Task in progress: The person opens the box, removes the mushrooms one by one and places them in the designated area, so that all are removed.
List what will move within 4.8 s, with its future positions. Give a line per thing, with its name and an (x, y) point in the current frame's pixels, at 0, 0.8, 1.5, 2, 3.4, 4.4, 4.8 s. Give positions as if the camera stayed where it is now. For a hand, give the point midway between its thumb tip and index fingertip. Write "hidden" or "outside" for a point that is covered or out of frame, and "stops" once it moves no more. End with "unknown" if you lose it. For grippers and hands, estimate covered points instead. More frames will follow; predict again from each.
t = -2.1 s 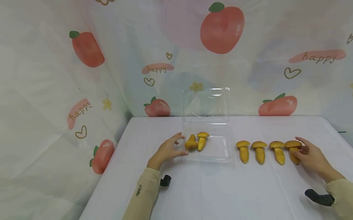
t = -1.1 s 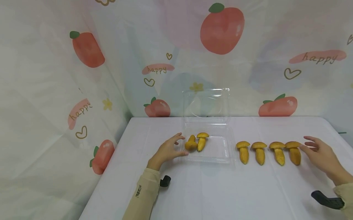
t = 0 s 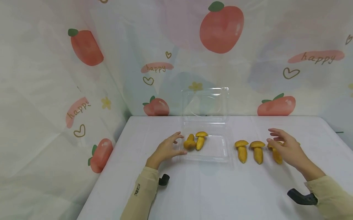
right hand: (272, 134) (250, 134) (228, 132) (218, 134) (207, 135) (208, 134) (211, 133)

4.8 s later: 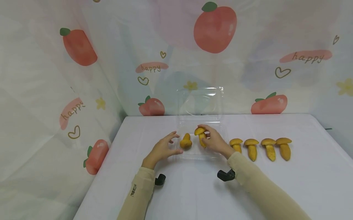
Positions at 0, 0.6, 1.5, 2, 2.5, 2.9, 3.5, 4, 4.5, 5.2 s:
yellow toy mushroom: (201, 136) (204, 135) (210, 136) (215, 137) (220, 136) (224, 135) (233, 137) (243, 139) (254, 140) (270, 140)
right hand: (206, 132) (209, 131) (215, 131) (220, 133) (225, 132) (229, 132) (238, 134) (248, 135) (259, 137) (275, 137)

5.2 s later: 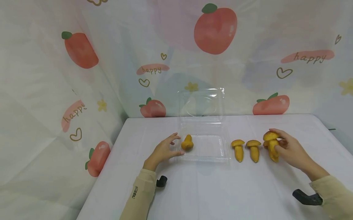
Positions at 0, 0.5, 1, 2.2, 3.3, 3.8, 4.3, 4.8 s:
yellow toy mushroom: (272, 141) (283, 142) (294, 142) (308, 148) (303, 148) stops
right hand: (277, 138) (287, 137) (299, 138) (316, 142) (312, 142) (313, 143) (312, 141) (317, 140)

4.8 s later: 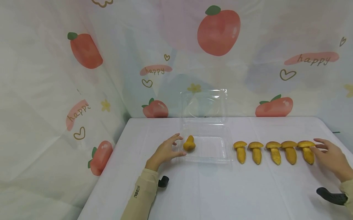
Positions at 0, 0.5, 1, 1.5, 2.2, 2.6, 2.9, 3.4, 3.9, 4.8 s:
right hand: (321, 143) (319, 139) (298, 134) (276, 136) (254, 136) (244, 136) (237, 136) (227, 138) (217, 140) (200, 141)

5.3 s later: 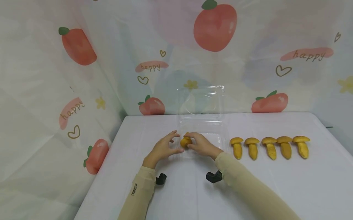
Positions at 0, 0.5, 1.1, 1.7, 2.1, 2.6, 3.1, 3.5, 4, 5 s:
yellow toy mushroom: (186, 142) (186, 141) (186, 143) (193, 137) (197, 132) (201, 132) (209, 130) (215, 129) (220, 129) (234, 126)
right hand: (192, 140) (193, 141) (192, 143) (195, 136) (198, 130) (204, 130) (212, 128) (217, 128) (223, 126) (236, 123)

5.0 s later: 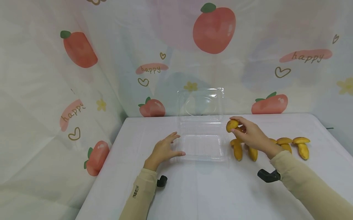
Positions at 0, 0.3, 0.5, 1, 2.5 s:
yellow toy mushroom: (234, 127) (240, 127) (245, 128) (260, 129) hidden
right hand: (236, 125) (242, 125) (246, 125) (261, 125) unknown

